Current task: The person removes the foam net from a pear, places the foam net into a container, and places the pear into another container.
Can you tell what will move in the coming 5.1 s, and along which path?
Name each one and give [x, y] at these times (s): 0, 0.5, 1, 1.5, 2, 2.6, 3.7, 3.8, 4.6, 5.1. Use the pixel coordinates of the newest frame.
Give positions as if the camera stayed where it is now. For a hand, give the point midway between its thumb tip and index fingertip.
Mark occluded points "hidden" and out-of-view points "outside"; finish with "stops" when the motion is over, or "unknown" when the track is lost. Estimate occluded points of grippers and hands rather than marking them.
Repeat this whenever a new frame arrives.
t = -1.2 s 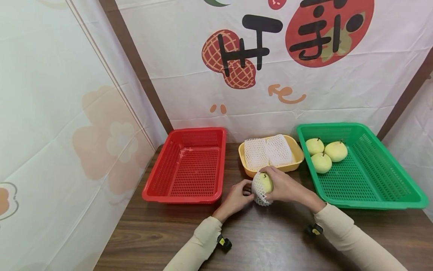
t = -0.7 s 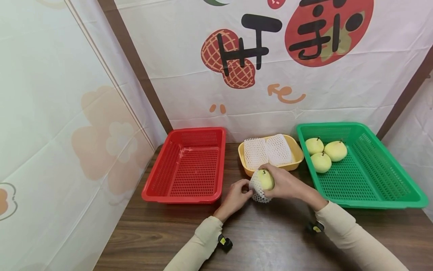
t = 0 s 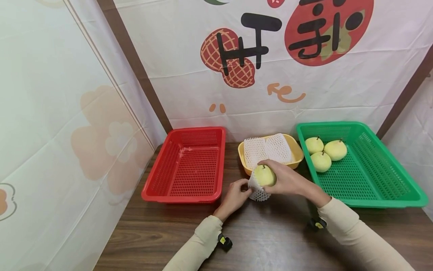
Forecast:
yellow-green pear: [264, 175] [265, 172] [266, 168] [268, 164] [275, 157] [282, 152] [299, 143] [301, 143] [314, 143] [323, 142]
white foam net: [258, 188] [260, 187] [260, 186] [259, 182] [259, 178] [258, 174] [258, 162] [258, 161] [258, 155] [259, 150]
left hand: [245, 186] [245, 186] [245, 186] [244, 184] [243, 183] [242, 178] [244, 169] [244, 168] [245, 162] [245, 160]
right hand: [252, 176] [253, 171] [254, 167] [256, 163] [262, 156] [269, 151] [285, 142] [287, 142] [300, 142] [310, 141]

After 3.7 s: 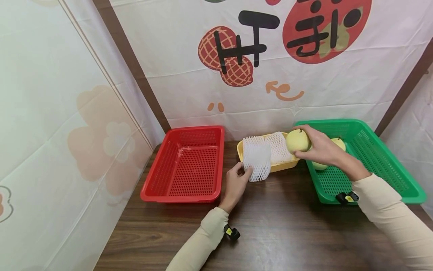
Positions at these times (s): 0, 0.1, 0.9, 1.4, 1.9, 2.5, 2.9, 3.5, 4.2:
yellow-green pear: [298, 142] [300, 141] [313, 141] [322, 140] [331, 140] [339, 145] [339, 149] [341, 153] [341, 158]
white foam net: [257, 161] [257, 160] [257, 154] [258, 149] [258, 148] [261, 147] [261, 148] [255, 148] [256, 148]
left hand: [243, 168] [243, 167] [244, 161] [244, 159] [244, 152] [247, 151] [245, 150] [248, 150] [257, 152]
right hand: [284, 141] [286, 140] [299, 140] [309, 139] [319, 139] [329, 142] [328, 146] [329, 150] [329, 156]

